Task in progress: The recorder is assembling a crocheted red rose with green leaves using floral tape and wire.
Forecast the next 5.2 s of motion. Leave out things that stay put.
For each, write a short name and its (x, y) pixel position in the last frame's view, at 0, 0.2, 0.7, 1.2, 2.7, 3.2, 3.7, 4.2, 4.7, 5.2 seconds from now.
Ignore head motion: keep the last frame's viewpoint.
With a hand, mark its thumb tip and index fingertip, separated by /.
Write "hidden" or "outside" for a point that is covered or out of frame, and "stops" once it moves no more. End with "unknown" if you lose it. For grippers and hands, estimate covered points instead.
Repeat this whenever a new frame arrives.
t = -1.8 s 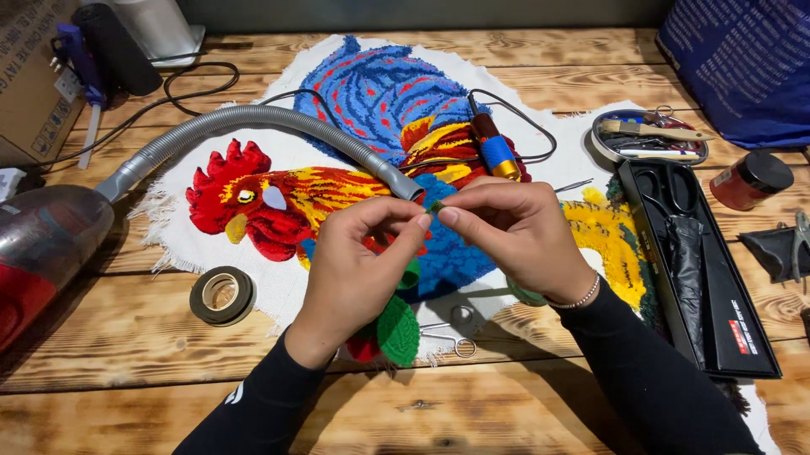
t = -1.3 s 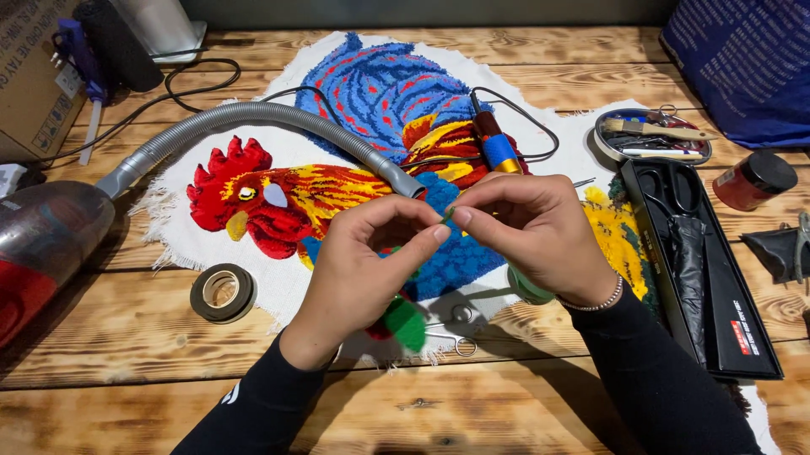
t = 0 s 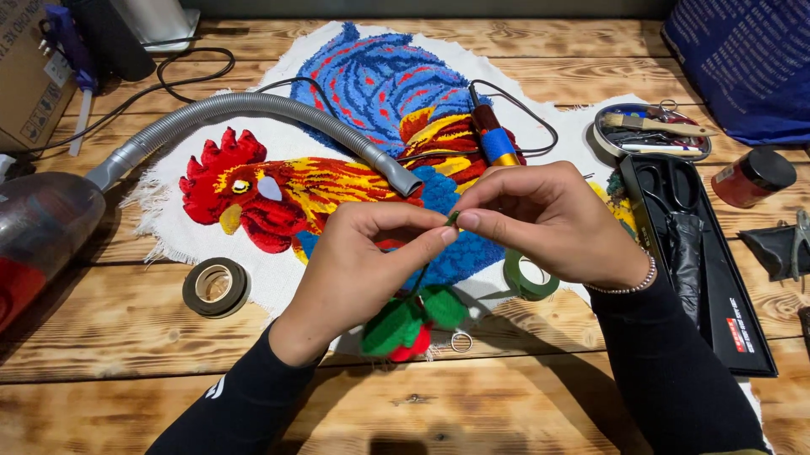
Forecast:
crocheted red rose with green leaves: (413, 307) (402, 308) (398, 310) (412, 319) (412, 315) (422, 313) (423, 334) (421, 331) (408, 331) (409, 318)
roll of green floral tape: (532, 274) (531, 275) (526, 277) (527, 276) (524, 278) (524, 279) (511, 285) (498, 292) (485, 298) (500, 299)
left hand: (448, 238)/(449, 228) (448, 244)/(446, 235) (445, 241)/(437, 238) (440, 238)/(447, 226) (447, 241)/(439, 233) (446, 237)/(451, 228) (443, 234)/(454, 232) (436, 232)/(448, 234) (432, 230)/(438, 225) (436, 238)/(443, 220)
right hand: (471, 222)/(460, 216) (468, 223)/(459, 219) (462, 231)/(452, 224) (466, 226)/(458, 221) (464, 233)/(456, 223) (466, 227)/(460, 213) (457, 233)/(459, 215) (458, 249)/(449, 220) (447, 254)/(440, 212) (459, 225)/(451, 218)

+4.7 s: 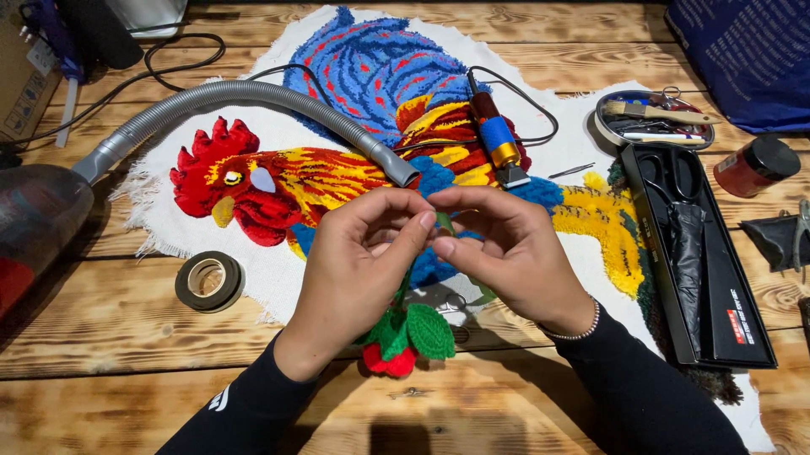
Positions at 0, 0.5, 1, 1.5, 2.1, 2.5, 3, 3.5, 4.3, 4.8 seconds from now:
crocheted red rose with green leaves: (402, 326) (404, 313) (403, 308) (408, 317) (413, 318) (412, 315) (426, 321) (426, 316) (414, 312) (392, 316)
roll of green floral tape: (481, 292) (496, 293) hidden hidden hidden hidden hidden (501, 291) (499, 282) (499, 283)
left hand: (427, 223)/(433, 217) (431, 230)/(438, 212) (430, 235)/(430, 209) (431, 238)/(428, 212) (435, 246)/(429, 200) (431, 242)/(435, 234) (424, 242)/(428, 232) (429, 246)/(427, 237) (427, 249)/(434, 238) (417, 245)/(416, 237)
right hand: (442, 247)/(435, 204) (454, 218)/(447, 210) (450, 228)/(447, 217) (446, 228)/(443, 218) (448, 231)/(441, 223) (450, 228)/(448, 215) (446, 229)/(440, 201) (446, 237)/(441, 230) (444, 232)/(440, 222) (433, 233)/(427, 226)

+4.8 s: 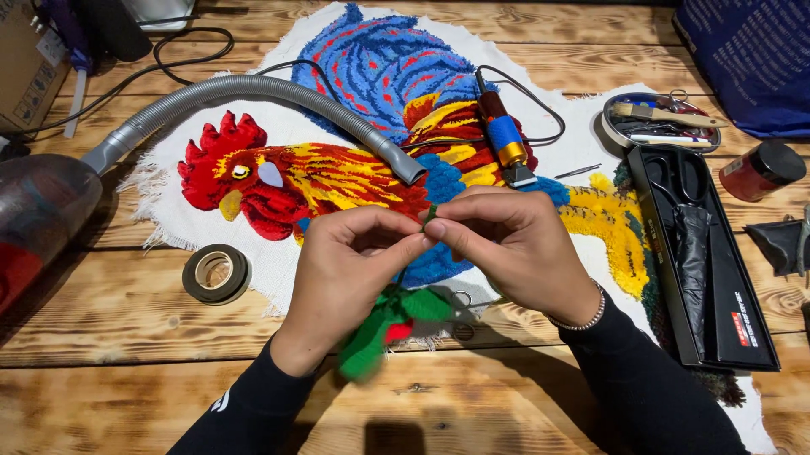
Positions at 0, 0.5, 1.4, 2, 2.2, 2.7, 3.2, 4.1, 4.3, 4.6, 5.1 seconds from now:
crocheted red rose with green leaves: (397, 312) (400, 309) (390, 309) (393, 292) (388, 295) (400, 270) (393, 269) (379, 271) (380, 256) (363, 263) (380, 259)
roll of green floral tape: (504, 282) (505, 283) (502, 282) (498, 282) (497, 283) (483, 278) (478, 276) (478, 278) (477, 279) (472, 288) (472, 286)
left hand: (423, 243)/(422, 235) (418, 237)/(428, 226) (430, 247)/(427, 213) (418, 236)/(410, 231) (417, 233)/(426, 226) (417, 218)/(419, 215) (407, 211)/(420, 212) (398, 218)/(409, 218) (396, 216)/(402, 214) (399, 219)/(385, 217) (398, 218)/(403, 216)
right hand: (439, 230)/(432, 224) (439, 216)/(431, 206) (429, 224)/(430, 224) (425, 213)/(418, 216) (428, 206)/(416, 204) (426, 202)/(420, 199) (423, 189)/(418, 190) (415, 196)/(410, 194) (417, 208)/(410, 204) (405, 219)/(402, 216) (411, 203)/(404, 198)

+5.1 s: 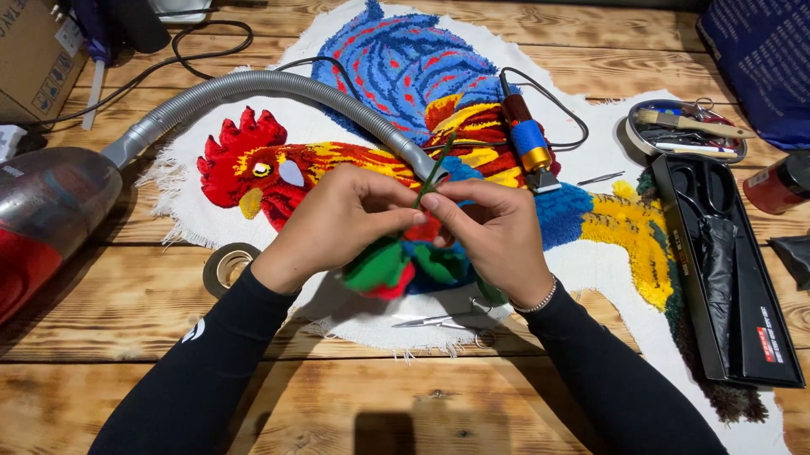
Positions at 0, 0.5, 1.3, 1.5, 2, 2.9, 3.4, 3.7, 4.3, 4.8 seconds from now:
crocheted red rose with green leaves: (399, 259) (396, 260) (388, 259) (389, 266) (398, 260) (391, 249) (396, 253) (412, 271) (397, 241) (397, 241)
roll of green floral tape: (492, 289) (488, 285) (481, 282) (479, 281) (476, 279) hidden hidden hidden hidden hidden
left hand: (419, 218)/(424, 216) (421, 226)/(420, 206) (418, 232)/(396, 228) (414, 228)/(393, 210) (407, 194)/(425, 193) (409, 182)/(407, 172) (423, 196)/(396, 196) (422, 187)/(405, 191) (399, 179)/(413, 169) (395, 182)/(387, 180)
right hand: (433, 203)/(426, 198) (429, 203)/(424, 206) (424, 229)/(413, 213) (417, 226)/(412, 222) (424, 225)/(414, 224) (436, 243)/(435, 231) (417, 260)/(414, 235) (413, 250)/(417, 233) (453, 238)/(449, 232) (442, 254)/(440, 242)

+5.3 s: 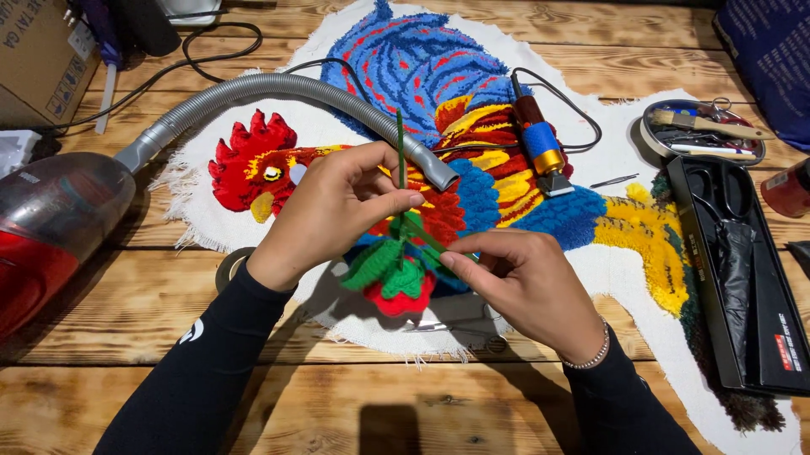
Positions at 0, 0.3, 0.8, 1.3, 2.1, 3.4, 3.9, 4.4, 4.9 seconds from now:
crocheted red rose with green leaves: (401, 249) (404, 253) (430, 251) (435, 192) (483, 169) (521, 121) (522, 125) (539, 131) (546, 122)
roll of green floral tape: hidden hidden hidden hidden (445, 270) (468, 250) (467, 253) (474, 249) (481, 247)
left hand: (418, 200)/(403, 191) (425, 205)/(398, 188) (435, 210)/(405, 208) (424, 187)/(393, 199) (421, 226)/(400, 228) (476, 180)/(482, 176) (466, 179)/(474, 175) (477, 178)/(475, 185) (456, 168)/(491, 204)
right hand: (450, 262)/(452, 256) (446, 271)/(450, 261) (447, 270)/(457, 263) (434, 283)/(445, 251) (449, 206)/(437, 205) (498, 164)/(496, 160) (492, 172)/(488, 164) (489, 175)/(483, 164) (503, 175)/(501, 166)

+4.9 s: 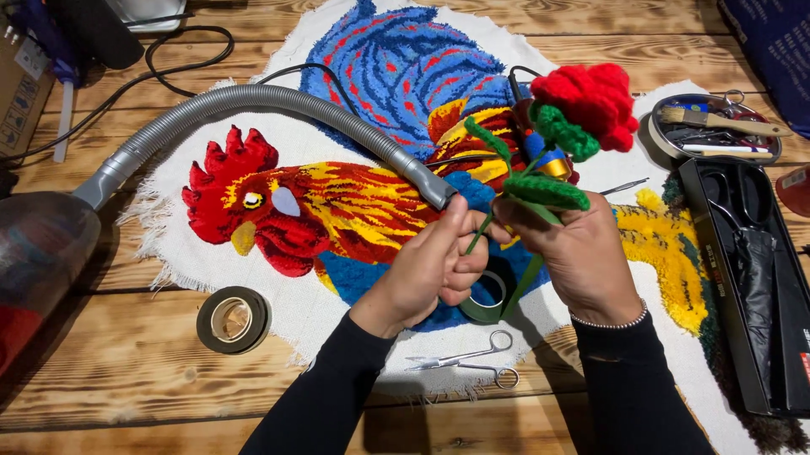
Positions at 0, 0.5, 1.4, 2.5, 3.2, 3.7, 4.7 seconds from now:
crocheted red rose with green leaves: (552, 152) (524, 152) (500, 143) (507, 149) (510, 158) (476, 145) (528, 162)
roll of green floral tape: (485, 294) (490, 292) (487, 295) (494, 278) stops
left hand: (451, 204)/(493, 246) (476, 240)/(476, 218) (470, 225)/(478, 220) (456, 207)/(468, 204) (457, 209)/(468, 213) (449, 201)/(464, 195) (461, 218)/(478, 207)
right hand: (505, 212)/(501, 200) (496, 219)/(484, 205) (494, 205)/(485, 193) (492, 203)/(495, 192) (494, 210)/(491, 198) (501, 208)/(494, 209) (526, 214)/(520, 182)

